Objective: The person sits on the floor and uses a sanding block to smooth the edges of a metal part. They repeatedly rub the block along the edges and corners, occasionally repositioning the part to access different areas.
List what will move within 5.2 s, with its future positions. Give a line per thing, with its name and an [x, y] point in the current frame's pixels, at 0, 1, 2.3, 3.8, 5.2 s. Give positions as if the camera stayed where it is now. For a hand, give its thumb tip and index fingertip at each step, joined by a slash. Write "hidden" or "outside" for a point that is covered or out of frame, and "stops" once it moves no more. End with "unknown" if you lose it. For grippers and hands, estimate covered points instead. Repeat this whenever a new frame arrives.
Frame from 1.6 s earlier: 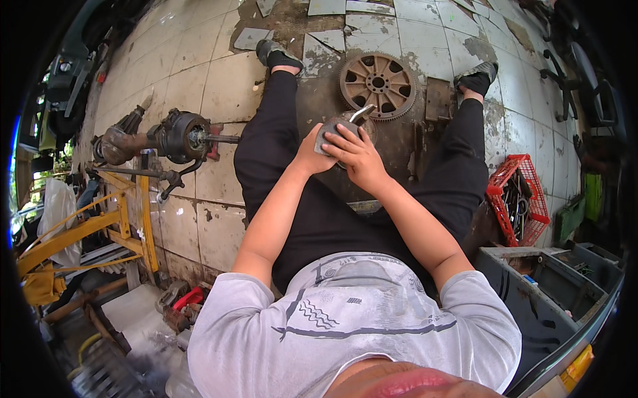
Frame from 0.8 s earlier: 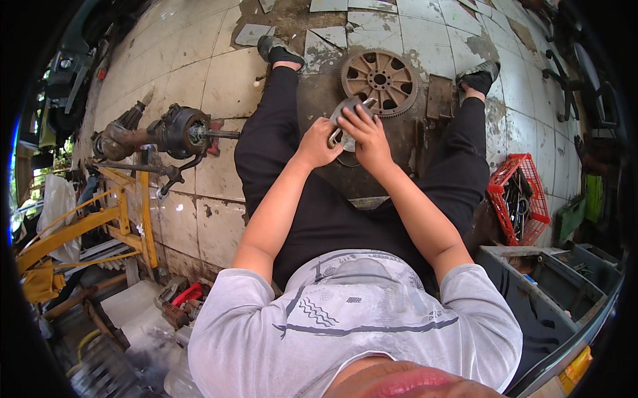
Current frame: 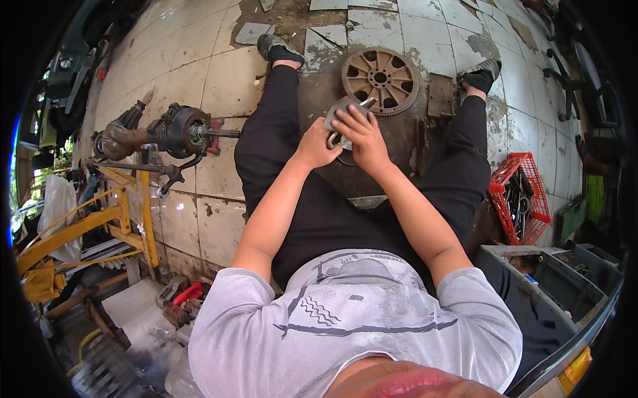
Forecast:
gray sandpaper piece: [342, 112] [352, 105] [339, 120] [347, 111] [334, 124]
right hand: [352, 135]/[333, 122] [361, 131]/[342, 113] [354, 141]/[334, 129] [359, 133]/[341, 119] [350, 144]/[329, 133]

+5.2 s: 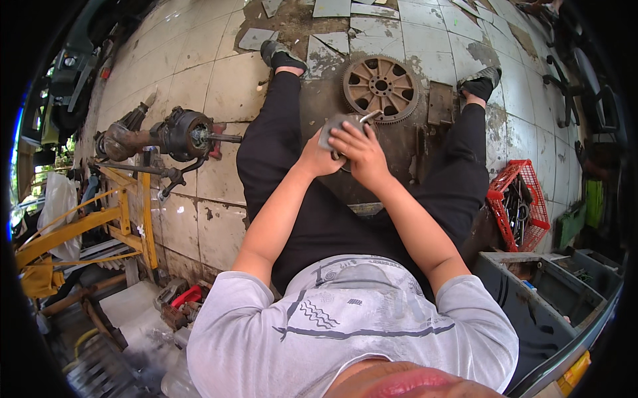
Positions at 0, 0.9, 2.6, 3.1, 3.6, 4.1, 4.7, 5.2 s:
gray sandpaper piece: [336, 131] [334, 138] [346, 120] [351, 112] [335, 134] [350, 114] [352, 113] [331, 138]
right hand: [351, 151]/[331, 140] [350, 158]/[328, 147] [358, 144]/[340, 129] [359, 140]/[341, 126] [355, 150]/[334, 140] [360, 140]/[341, 126] [359, 138]/[341, 126] [352, 155]/[327, 146]

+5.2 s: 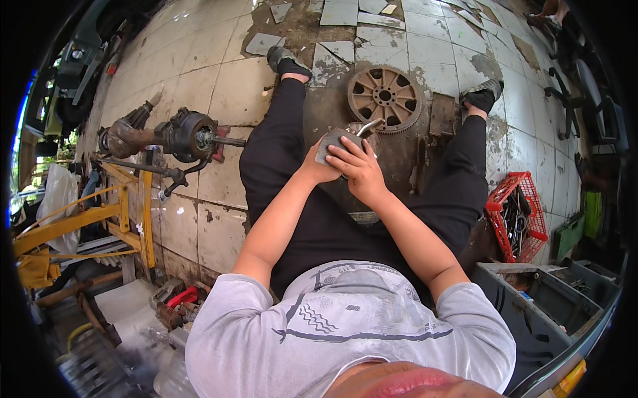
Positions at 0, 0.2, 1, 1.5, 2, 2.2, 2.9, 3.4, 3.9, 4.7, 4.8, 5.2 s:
gray sandpaper piece: [334, 145] [349, 127] [347, 129] [343, 138] [349, 124] [342, 140] [350, 125] [341, 140] [345, 125] [336, 143] [348, 124] [349, 124]
right hand: [354, 162]/[330, 153] [361, 152]/[341, 139] [359, 154]/[340, 142] [361, 156]/[340, 145] [359, 152]/[339, 139] [357, 156]/[339, 144] [360, 151]/[342, 139] [359, 159]/[338, 148] [356, 150]/[338, 138] [354, 159]/[333, 148] [359, 151]/[339, 138] [358, 150]/[342, 137]

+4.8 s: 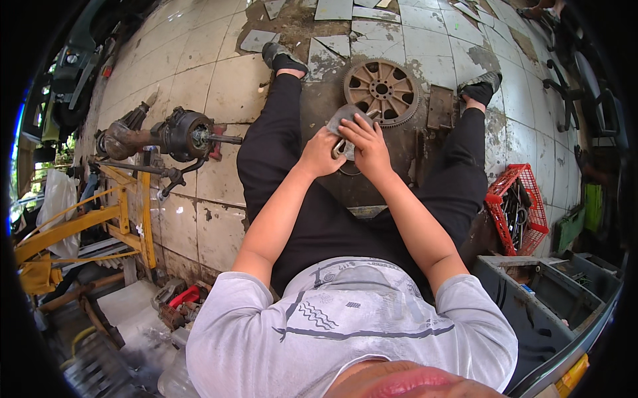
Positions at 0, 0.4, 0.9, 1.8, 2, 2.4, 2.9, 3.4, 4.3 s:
gray sandpaper piece: [345, 119] [345, 120] [331, 138] [342, 128] [346, 120] stops
right hand: [356, 146]/[336, 134] [355, 146]/[339, 132] [348, 155]/[329, 144] [358, 150]/[338, 137] [360, 144]/[340, 130] [360, 148]/[341, 131] [362, 147]/[341, 132] stops

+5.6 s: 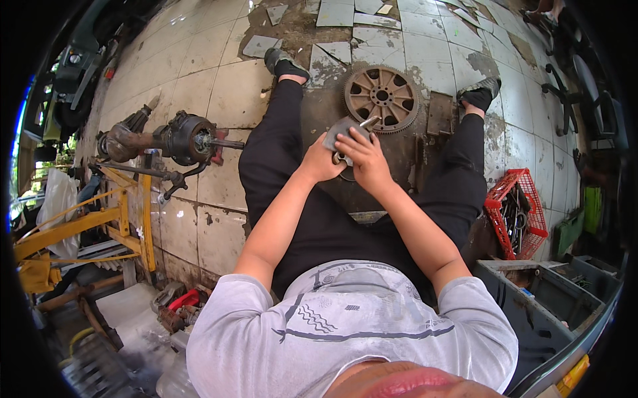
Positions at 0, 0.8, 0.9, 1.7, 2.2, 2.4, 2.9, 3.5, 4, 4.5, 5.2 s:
gray sandpaper piece: [341, 134] [332, 141] [348, 122] [333, 142] [340, 130] [342, 125] [335, 139] [343, 133] [345, 123] [340, 134] [339, 135]
right hand: [356, 154]/[337, 143] [348, 163]/[328, 153] [358, 148]/[341, 135] [353, 158]/[333, 146] [352, 154]/[335, 142] [354, 153]/[336, 140] [353, 159]/[334, 146] [360, 154]/[340, 141] [359, 149]/[339, 136] [359, 157]/[337, 140] [353, 161]/[334, 147]

